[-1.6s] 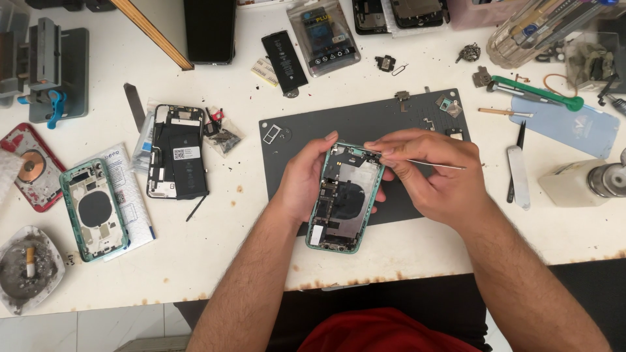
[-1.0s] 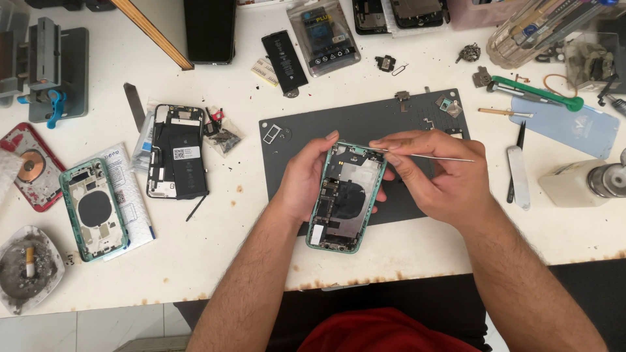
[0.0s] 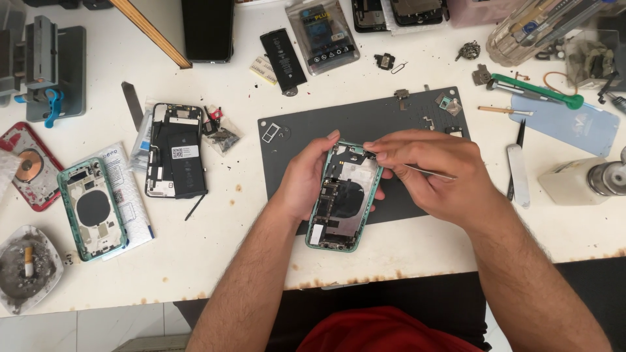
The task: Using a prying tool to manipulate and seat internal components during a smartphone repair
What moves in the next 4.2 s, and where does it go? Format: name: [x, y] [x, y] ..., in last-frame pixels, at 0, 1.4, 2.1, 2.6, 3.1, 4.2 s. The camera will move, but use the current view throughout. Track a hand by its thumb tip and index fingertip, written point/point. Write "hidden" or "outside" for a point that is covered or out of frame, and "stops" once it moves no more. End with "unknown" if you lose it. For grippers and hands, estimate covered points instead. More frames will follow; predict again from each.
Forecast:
open green phone chassis with logic board: [344, 197] [345, 196] [343, 183] [345, 177] stops
flat metal prying tool: [413, 167] [409, 167] [435, 144] [413, 133] [410, 136] [406, 135]
black flex cable assembly: [350, 155] [352, 157] [337, 140] stops
left hand: [345, 134]/[378, 154] [343, 139]/[372, 155] [322, 117]/[372, 129] [322, 116]/[373, 116] [323, 118]/[374, 117] [336, 116]/[365, 111]
right hand: [383, 157]/[377, 164] [381, 156]/[379, 160] [403, 142]/[404, 139] [386, 138]/[391, 132] [383, 139]/[386, 134] [381, 136]/[383, 131]

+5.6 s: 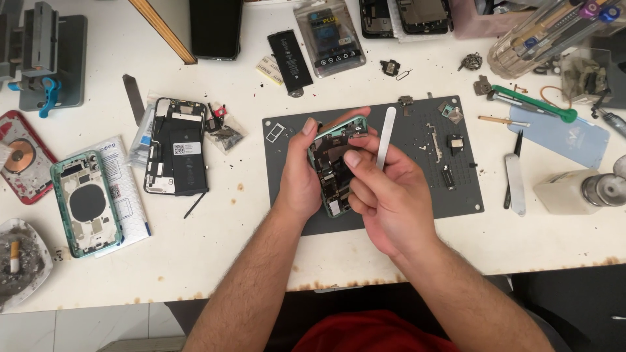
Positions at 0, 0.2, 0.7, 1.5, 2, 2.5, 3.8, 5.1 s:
open green phone chassis with logic board: [339, 166] [338, 168] [336, 170] [333, 171] [333, 171] [333, 172] [342, 189] [342, 190]
flat metal prying tool: [384, 141] [386, 142] [392, 141] [384, 136] [385, 142] [382, 141] [384, 121] [413, 164]
black flex cable assembly: [335, 140] [334, 141] [333, 143] [335, 140] [335, 141] [333, 141] [349, 139] [353, 143]
left hand: [313, 121]/[366, 106] [313, 123]/[365, 106] [314, 125]/[368, 108] [318, 119]/[365, 115] [317, 125]/[366, 114] [310, 139]/[363, 110] [339, 164]/[359, 125] [341, 148]/[356, 126]
right hand: [350, 161]/[349, 144] [344, 156]/[349, 144] [339, 146]/[362, 142] [341, 145]/[349, 131] [343, 147]/[349, 134] [340, 148]/[347, 131] [362, 139]/[360, 135] [389, 163]/[382, 150]

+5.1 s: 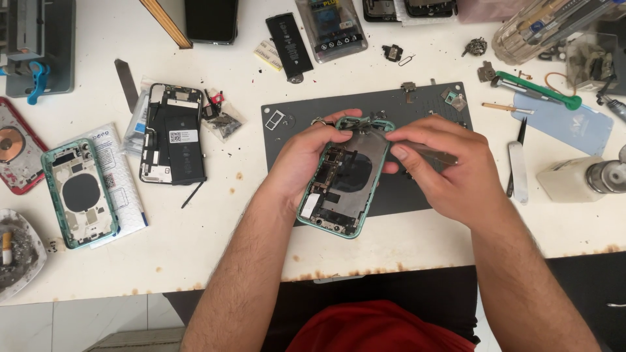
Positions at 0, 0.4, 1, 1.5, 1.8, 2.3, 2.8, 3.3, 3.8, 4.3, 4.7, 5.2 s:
open green phone chassis with logic board: [346, 178] [347, 179] [345, 182] [346, 184] [345, 185] [346, 185] [357, 181] [360, 181] [359, 180] [360, 177] [360, 170] [354, 154]
flat metal prying tool: [421, 150] [420, 149] [420, 142] [423, 135] [425, 132] [426, 130] [515, 114] [416, 141] [409, 154] [464, 137] [519, 120] [444, 90]
black flex cable assembly: [358, 129] [358, 130] [359, 133] [361, 134] [361, 136] [363, 137] [362, 133] [369, 134] [363, 136] [363, 129] [359, 124] [347, 117]
left hand: [346, 134]/[360, 112] [347, 133]/[361, 114] [351, 136]/[370, 120] [351, 136]/[370, 121] [359, 143]/[378, 123] [358, 139]/[375, 121] [368, 151]/[375, 110] [368, 161]/[376, 116] [367, 159]/[376, 119] [369, 150]/[372, 114] [363, 139]/[370, 102] [329, 96]/[369, 101]
right hand: [396, 149]/[389, 135] [392, 148]/[383, 137] [398, 139]/[384, 135] [410, 133]/[392, 134] [407, 128]/[392, 134] [415, 125]/[400, 137] [560, 81]/[504, 130] [382, 149]/[381, 117] [383, 141]/[380, 131] [473, 131]/[445, 137] [533, 109]/[510, 113] [450, 91]/[476, 97]

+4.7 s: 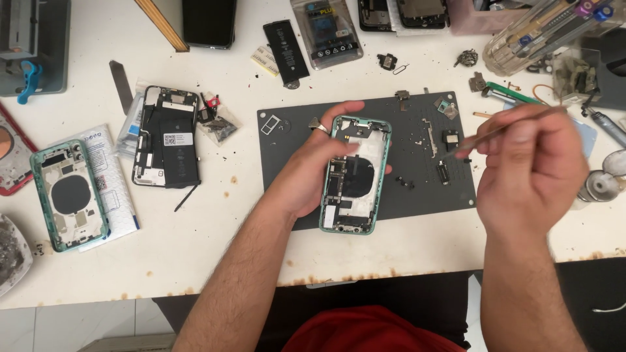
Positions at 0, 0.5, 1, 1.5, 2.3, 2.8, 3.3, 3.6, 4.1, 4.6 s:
open green phone chassis with logic board: [355, 175] [349, 160] [353, 163] [351, 154] stops
flat metal prying tool: [509, 130] [437, 99] [456, 81] [439, 103] [403, 126] [400, 127] [398, 126] [392, 121] [404, 120] [395, 143]
black flex cable assembly: [354, 130] [343, 123] [353, 126] [343, 119] stops
left hand: [358, 146]/[365, 109] [326, 102]/[365, 108] [336, 109]/[369, 108] [317, 97]/[367, 106] [318, 101]/[339, 99] [320, 102]/[351, 103] [322, 101]/[359, 103] [322, 102]/[361, 102] [325, 101]/[369, 104] [322, 103]/[367, 104]
right hand: [522, 119]/[500, 123] [443, 100]/[467, 107] [473, 95]/[456, 66] [430, 100]/[424, 98] [383, 120]/[379, 116] [380, 119]/[374, 116] [378, 117]/[372, 119] [375, 115]/[370, 115] [379, 112]/[371, 119] [374, 141]/[368, 136]

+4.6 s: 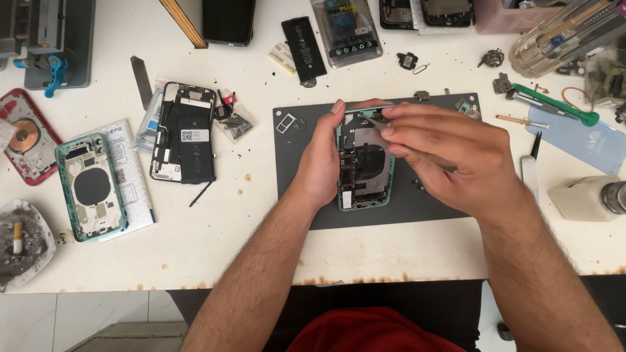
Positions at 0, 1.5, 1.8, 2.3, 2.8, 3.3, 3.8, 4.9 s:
flat metal prying tool: [416, 148] [428, 139] [483, 109] [448, 119] stops
left hand: [341, 103]/[387, 105] [342, 104]/[389, 107] [362, 119]/[380, 108] [375, 123]/[384, 113] [375, 122]/[388, 115] [374, 125]/[388, 113] [374, 126]/[390, 114] [367, 130]/[385, 113]
right hand: [394, 145]/[388, 140] [397, 135]/[392, 128] [463, 101]/[446, 100] [424, 113]/[410, 112] [412, 114]/[403, 111] [418, 114]/[407, 115] stops

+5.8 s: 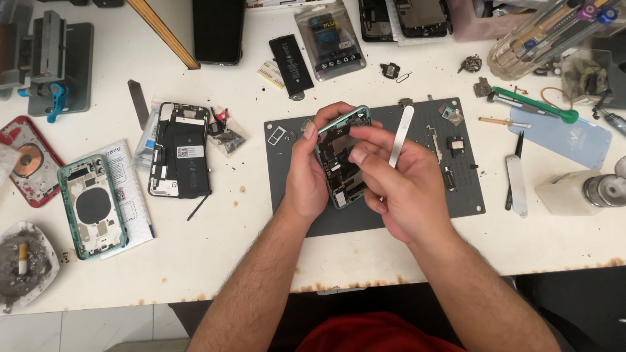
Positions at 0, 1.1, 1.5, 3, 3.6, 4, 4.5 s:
open green phone chassis with logic board: [344, 157] [343, 158] [342, 158] [356, 183] [355, 181] [354, 181] [350, 180]
flat metal prying tool: [400, 138] [399, 138] [396, 146] [378, 125] [379, 118] [382, 118] [404, 103]
black flex cable assembly: [338, 132] [344, 132] [343, 133] [343, 123] [343, 119] [346, 117] [364, 96]
left hand: [311, 126]/[353, 112] [310, 123]/[353, 112] [312, 123]/[353, 113] [325, 114]/[373, 125] [325, 114]/[371, 125] [323, 113]/[373, 132] [318, 114]/[374, 123]
right hand: [357, 154]/[351, 132] [348, 140]/[350, 137] [350, 142]/[354, 137] [359, 121]/[357, 116] [360, 115]/[359, 115] [362, 117]/[360, 117] [374, 106]/[373, 111]

